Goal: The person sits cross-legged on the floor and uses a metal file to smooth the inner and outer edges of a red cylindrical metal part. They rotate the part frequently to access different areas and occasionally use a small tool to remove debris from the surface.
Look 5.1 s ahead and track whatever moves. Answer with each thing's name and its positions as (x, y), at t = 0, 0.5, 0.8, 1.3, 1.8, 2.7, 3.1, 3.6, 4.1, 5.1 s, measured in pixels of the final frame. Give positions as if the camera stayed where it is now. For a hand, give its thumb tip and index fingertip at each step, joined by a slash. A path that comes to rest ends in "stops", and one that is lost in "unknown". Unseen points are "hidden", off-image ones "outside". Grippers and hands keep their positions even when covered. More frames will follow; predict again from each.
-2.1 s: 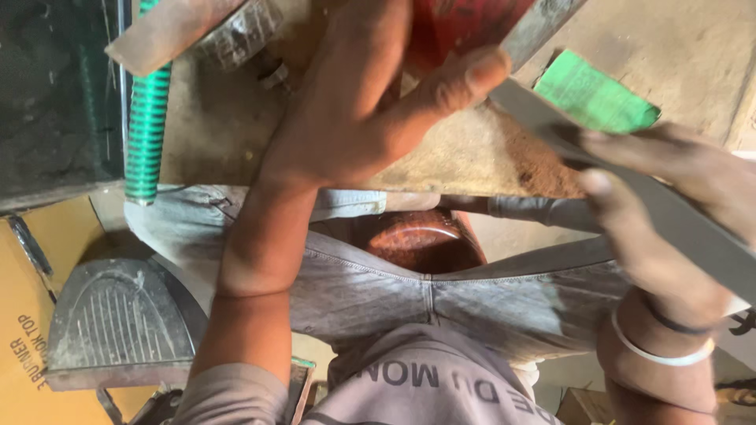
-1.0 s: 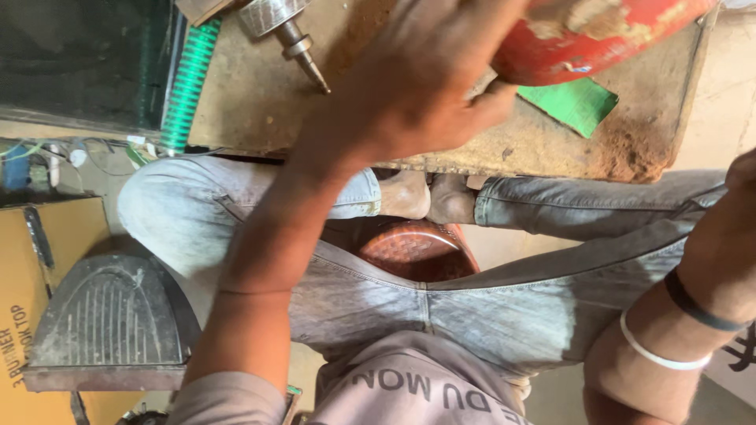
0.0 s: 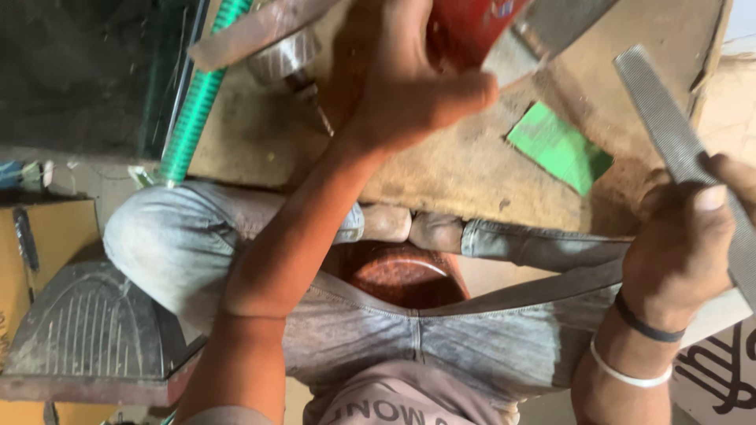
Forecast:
red cylindrical metal housing: (514, 33) (543, 6) (525, 13) outside outside outside outside (520, 14) (538, 15) (552, 6)
flat metal file with wooden handle: (715, 201) (674, 198) (686, 195) (687, 203) (697, 201) (695, 208) (693, 206) (703, 198) (662, 176) (648, 191)
left hand: (492, 81)/(483, 15) (501, 84)/outside (481, 58)/outside (449, 53)/outside (439, 37)/outside (444, 41)/outside (440, 45)/outside (457, 74)/outside (472, 88)/outside (490, 82)/outside
right hand: (707, 201)/(703, 178) (651, 185)/(661, 179) (666, 188)/(678, 183) (669, 184)/(675, 180) (671, 180)/(682, 176) (676, 183)/(683, 178) (672, 180)/(676, 176) (679, 178)/(685, 160) (637, 147)/(634, 131) (612, 156)/(614, 153)

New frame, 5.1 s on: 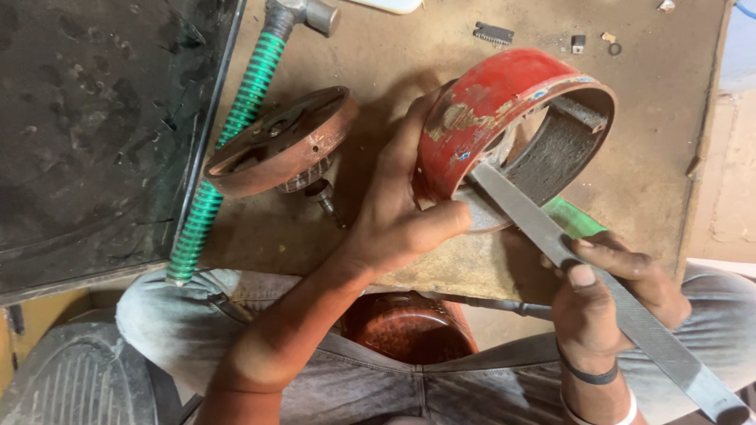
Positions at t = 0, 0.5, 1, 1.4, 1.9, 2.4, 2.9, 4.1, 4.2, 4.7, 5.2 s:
flat metal file with wooden handle: (617, 302) (608, 287) (598, 277) (601, 275) (637, 267) (613, 267) (610, 278) (594, 283) (600, 280) (602, 278) (606, 269)
right hand: (581, 267)/(585, 256) (579, 255)/(584, 239) (570, 244)/(578, 234) (572, 244)/(581, 233) (642, 264)/(643, 252) (614, 258)/(613, 243) (607, 269)/(601, 259) (572, 258)/(576, 249) (576, 255)/(578, 249) (574, 254)/(582, 249) (600, 252)/(600, 241)

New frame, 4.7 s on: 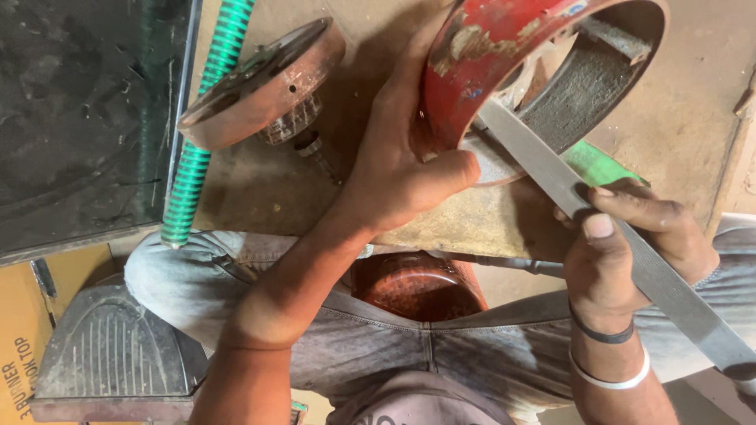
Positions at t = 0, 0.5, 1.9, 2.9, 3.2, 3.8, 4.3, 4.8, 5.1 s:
red cylindrical metal housing: (540, 71) (525, 71) (536, 74) (535, 82) (534, 82) (536, 85) (551, 89) (559, 92) (558, 95)
flat metal file with wooden handle: (626, 240) (632, 230) (607, 240) (616, 235) (610, 236) (604, 239) (622, 241) (633, 239) (627, 247)
left hand: (467, 159)/(450, 19) (455, 154)/(436, 23) (467, 160)/(450, 15) (470, 167)/(449, 20) (466, 162)/(444, 18) (478, 175)/(455, 26) (482, 183)/(474, 47) (486, 187)/(483, 49) (482, 187)/(484, 53)
right hand: (595, 213)/(604, 207) (625, 209)/(626, 197) (576, 212)/(588, 202) (589, 207)/(595, 200) (594, 211)/(604, 203) (580, 226)/(601, 193) (613, 222)/(629, 189) (625, 218)/(630, 192) (627, 218)/(635, 190)

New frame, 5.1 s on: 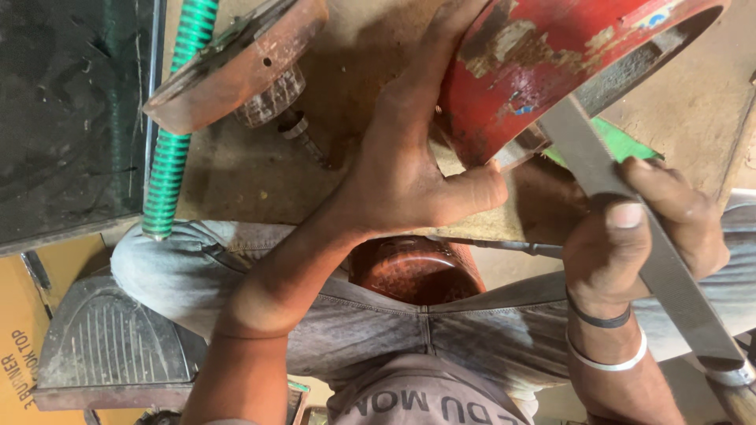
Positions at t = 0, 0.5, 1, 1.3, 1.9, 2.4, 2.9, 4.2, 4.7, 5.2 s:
red cylindrical metal housing: (572, 59) (557, 57) (535, 52) (541, 54) (552, 50) (522, 41) (562, 47) (548, 47) (558, 44) (526, 47)
flat metal file with wooden handle: (644, 230) (647, 224) (643, 216) (631, 221) (626, 240) (670, 226) (644, 243) (672, 217) (678, 231) (656, 250)
left hand: (484, 168)/(486, 12) (487, 156)/outside (481, 129)/outside (483, 141)/outside (486, 144)/outside (459, 116)/outside (478, 156)/outside (489, 153)/outside (491, 155)/outside (465, 126)/outside
right hand: (645, 199)/(655, 168) (648, 201)/(658, 170) (634, 184)/(625, 166) (605, 192)/(612, 168) (602, 203)/(613, 185) (666, 196)/(664, 177) (612, 206)/(618, 195) (655, 188)/(635, 179) (655, 195)/(635, 186) (619, 191)/(607, 178)

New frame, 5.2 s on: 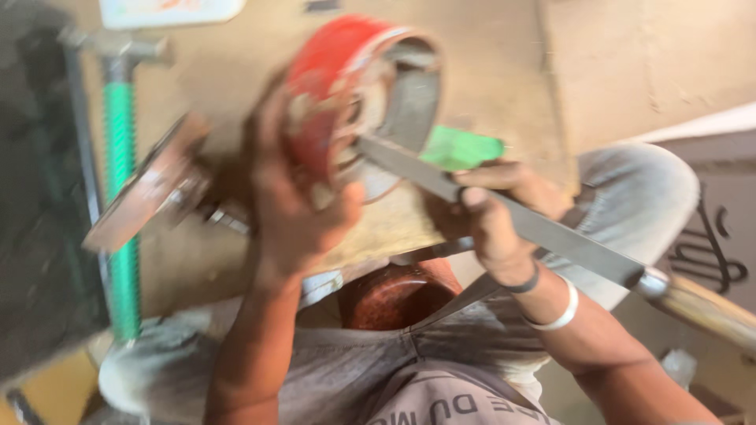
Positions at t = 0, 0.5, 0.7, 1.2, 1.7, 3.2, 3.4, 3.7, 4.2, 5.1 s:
red cylindrical metal housing: (361, 109) (363, 116) (366, 121) (366, 123) (365, 115) (355, 179) (363, 179) (354, 197) (356, 187) (384, 220)
flat metal file with wooden handle: (520, 221) (527, 222) (527, 229) (526, 227) (562, 172) (589, 186) (584, 200) (615, 222) (487, 98) (416, 131)
left hand: (346, 174)/(289, 87) (355, 183)/(287, 77) (353, 189)/(286, 83) (354, 198)/(294, 98) (353, 197)/(289, 91) (385, 269)/(283, 150) (379, 263)/(309, 148) (335, 257)/(296, 152) (338, 222)/(300, 140) (452, 250)/(354, 183)
right hand: (476, 186)/(467, 178) (479, 184)/(469, 175) (480, 185)/(471, 181) (485, 191)/(476, 188) (551, 156)/(535, 154) (571, 171)/(555, 168) (562, 171)/(546, 164) (530, 121)/(531, 117) (494, 150)/(527, 146) (415, 216)/(395, 204)

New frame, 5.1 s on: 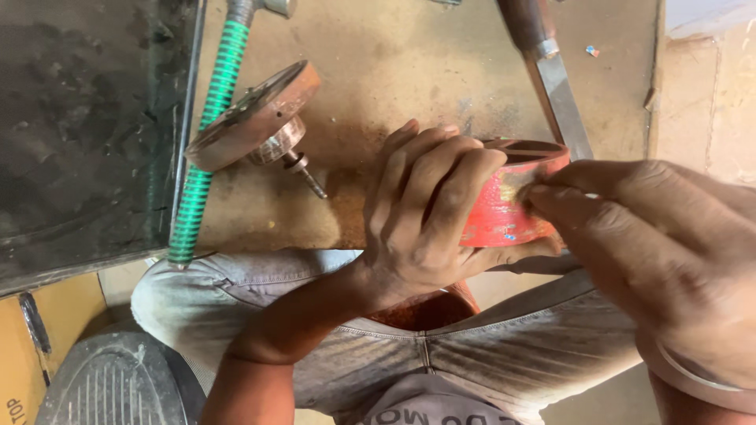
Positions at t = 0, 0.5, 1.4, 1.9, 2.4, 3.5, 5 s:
red cylindrical metal housing: (499, 194) (495, 195) (488, 202) (496, 201) (499, 197) (505, 215) (489, 191)
small black chip with metal pins: hidden hidden hidden hidden hidden (471, 18) (590, 176)
left hand: (552, 239)/(489, 150) (547, 245)/(490, 150) (530, 228)/(476, 153) (544, 245)/(483, 153) (525, 242)/(498, 202) (542, 285)/(496, 220) (530, 252)/(472, 146)
right hand: (541, 193)/(535, 175) (539, 225)/(536, 183) (514, 198)/(555, 183) (571, 152)/(586, 125) (536, 183)/(549, 151) (498, 52)/(522, 48) (588, 192)/(634, 177)

